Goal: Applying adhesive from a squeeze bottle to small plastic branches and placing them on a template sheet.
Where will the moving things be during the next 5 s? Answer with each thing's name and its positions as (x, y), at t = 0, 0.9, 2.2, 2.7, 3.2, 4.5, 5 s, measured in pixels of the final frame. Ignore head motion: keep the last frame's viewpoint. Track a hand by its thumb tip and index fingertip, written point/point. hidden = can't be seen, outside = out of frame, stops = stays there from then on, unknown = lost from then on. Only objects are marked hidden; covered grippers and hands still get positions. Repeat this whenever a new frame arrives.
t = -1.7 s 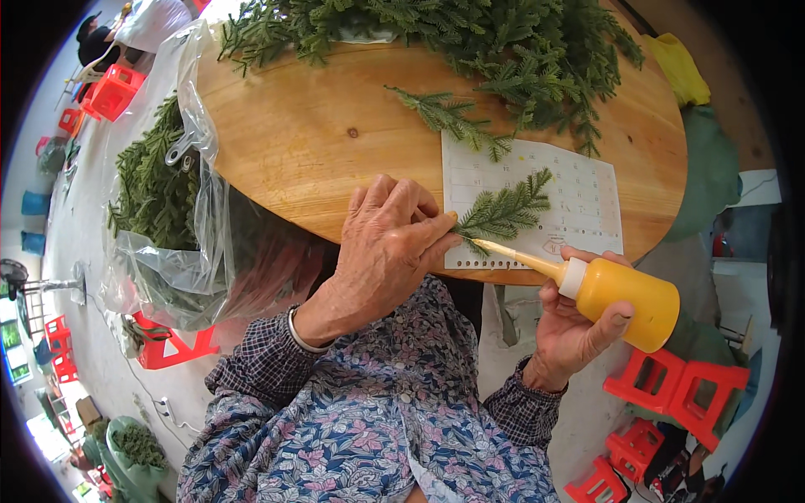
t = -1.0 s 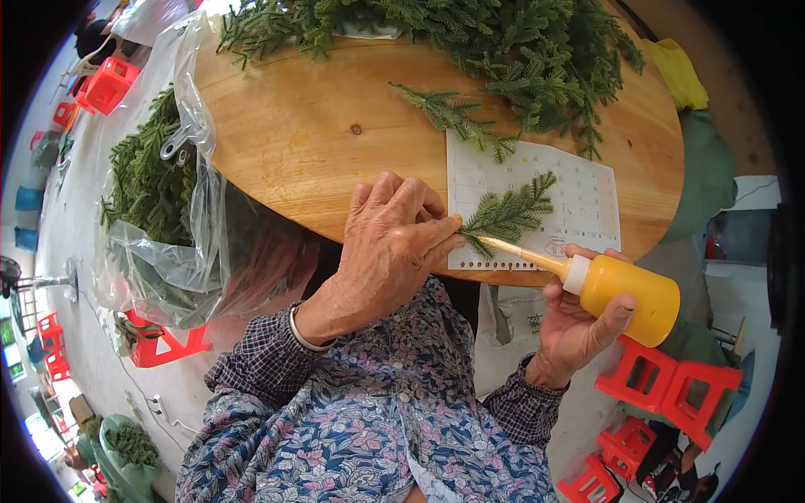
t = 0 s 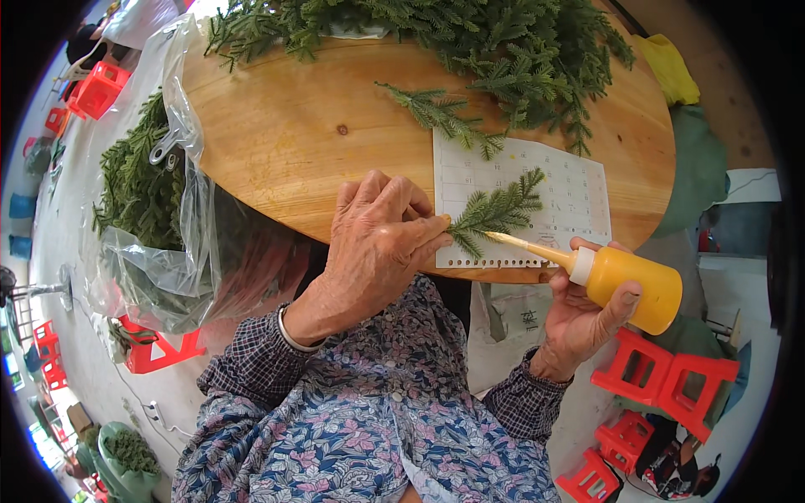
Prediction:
yellow squeeze bottle with long nozzle: (625, 285) (631, 282) (644, 278) (654, 290) (658, 292) hidden (654, 267)
small green plastic fir branch: (495, 212) (497, 214) (499, 217) (504, 212) (510, 210) stops
right hand: (639, 290)/(612, 243) (646, 283)/(622, 243) (656, 273)/(633, 242) (667, 292)/(643, 259) (673, 294)/(649, 256) unknown

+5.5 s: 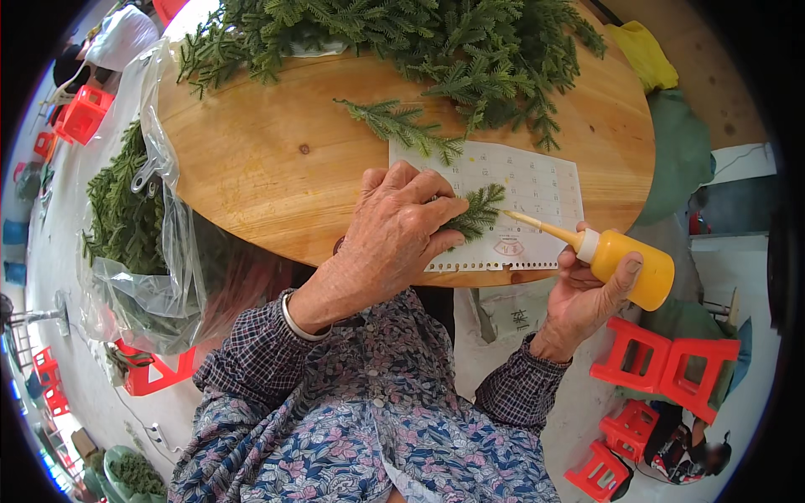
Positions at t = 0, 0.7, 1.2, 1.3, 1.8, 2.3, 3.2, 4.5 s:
yellow squeeze bottle with long nozzle: (626, 265) (641, 257) (637, 252) (638, 255) (647, 243) (639, 255) (644, 245) (656, 228)
right hand: (638, 259)/(612, 231) (656, 253)/(629, 223) (645, 242)/(622, 219) (649, 246)/(628, 224) (659, 235)/(631, 207) (647, 243)/(623, 222) (650, 232)/(630, 212) (651, 212)/(638, 190)

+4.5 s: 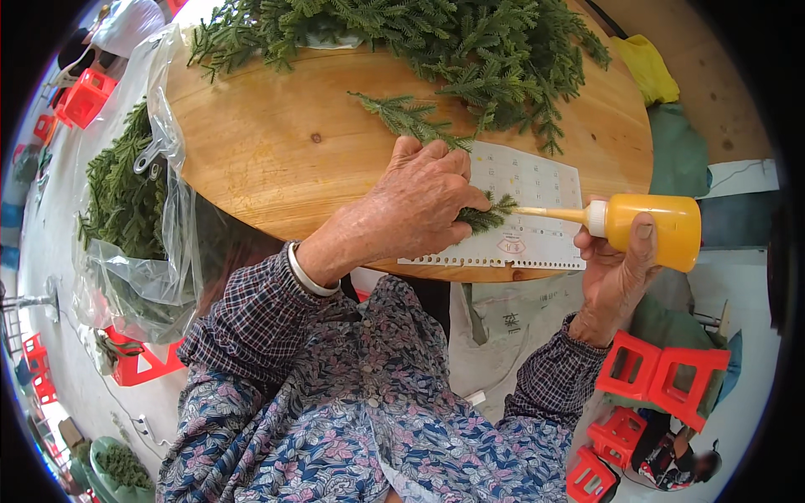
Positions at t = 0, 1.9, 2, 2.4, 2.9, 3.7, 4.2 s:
yellow squeeze bottle with long nozzle: (645, 229) (642, 235) (642, 237) (637, 241) (606, 254) (611, 257) hidden
small green plastic fir branch: hidden hidden hidden (447, 206) (113, 166) hidden hidden
small green plastic fir branch: (410, 119) (410, 119) (410, 119) (410, 119) (410, 119) (393, 119) (419, 193)
right hand: (641, 215)/(630, 196) (650, 222)/(626, 207) (652, 223)/(626, 209) (652, 237)/(615, 211) (620, 235)/(573, 206) (621, 254)/(602, 217) unknown

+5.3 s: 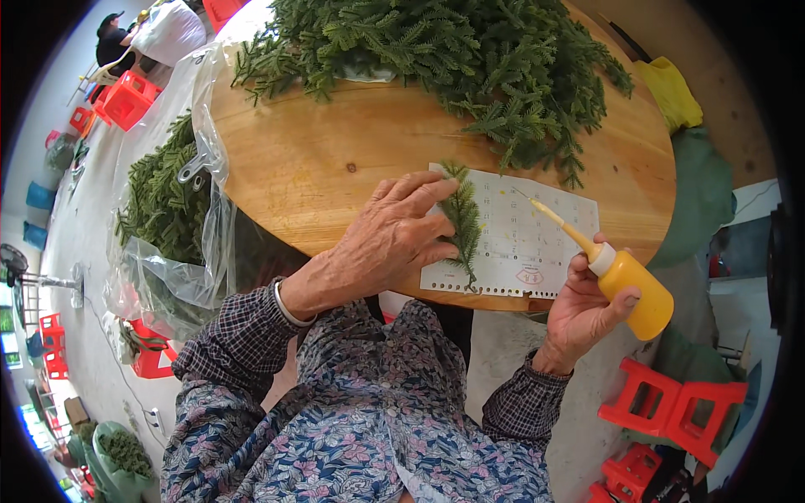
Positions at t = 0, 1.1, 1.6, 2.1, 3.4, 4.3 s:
yellow squeeze bottle with long nozzle: (631, 290) (574, 263) (578, 262) (567, 262) (563, 301) (544, 322)
small green plastic fir branch: (462, 220) (478, 222) stops
left hand: (448, 255)/(444, 231) (438, 248)/(445, 207) (440, 248)/(448, 204) (439, 247)/(443, 207) (439, 250)/(435, 213) (440, 248)/(436, 213)
right hand: (632, 293)/(625, 247) (513, 238)/(570, 207) (519, 240)/(571, 209) (501, 237)/(555, 210) (498, 276)/(551, 243) (478, 288)/(533, 252)

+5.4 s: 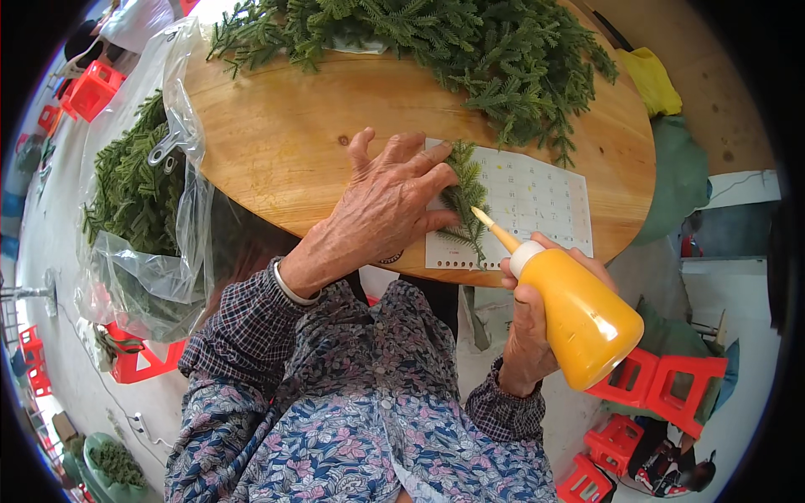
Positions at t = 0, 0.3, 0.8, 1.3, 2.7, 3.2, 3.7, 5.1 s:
yellow squeeze bottle with long nozzle: (575, 312) (573, 325) (567, 334) (571, 341) (581, 363) (587, 369) (582, 362) (602, 357)
left hand: (447, 223)/(446, 187) (447, 223)/(446, 188) (460, 218)/(446, 191) (461, 215)/(446, 188) (463, 218)/(451, 188) (459, 217)/(450, 189) (461, 217)/(451, 188) (452, 212)/(447, 180)
right hand: (506, 282)/(540, 249) (509, 296)/(549, 258) (495, 310)/(552, 266) (498, 320)/(553, 276) (539, 355)/(582, 311) (563, 369)/(594, 323) (557, 358)/(591, 312) (603, 360)/(606, 314)

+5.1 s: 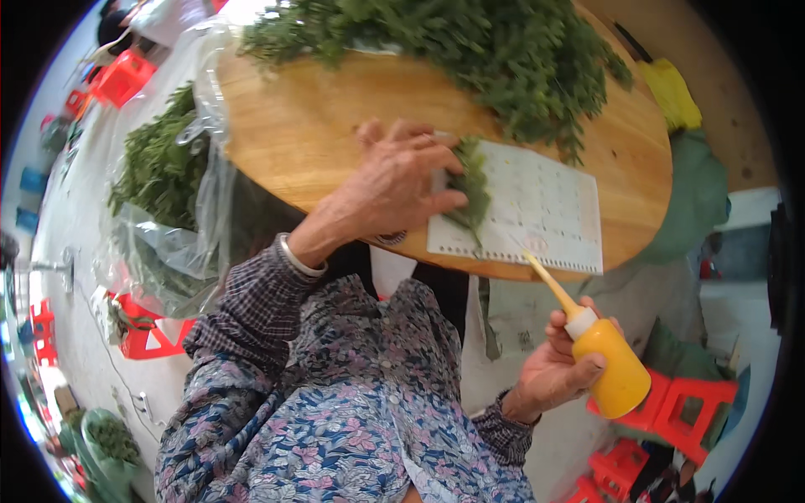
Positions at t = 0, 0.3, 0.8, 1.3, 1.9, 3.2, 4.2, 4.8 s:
yellow squeeze bottle with long nozzle: (608, 363) (612, 278) (600, 258) (603, 266) (600, 270) (607, 278) (617, 306) (601, 295)
small green plastic fir branch: (468, 191) (452, 175) (205, 57) hidden hidden hidden hidden hidden
small green plastic fir branch: hidden hidden hidden hidden (285, 66) (479, 211) (471, 194) (476, 196)
left hand: (458, 205)/(454, 174) (423, 177)/(431, 166) (190, 87)/(190, 82) (278, 53)/(276, 48) (280, 89)/(282, 84) (434, 247)/(441, 231) (416, 194)/(423, 182) (422, 241)/(428, 209)
right hand: (608, 365)/(615, 318) (617, 270)/(590, 234) (601, 244)/(576, 213) (602, 247)/(582, 224) (597, 255)/(582, 227) (607, 265)/(596, 234) (619, 310)/(618, 256) (588, 284)/(594, 239)

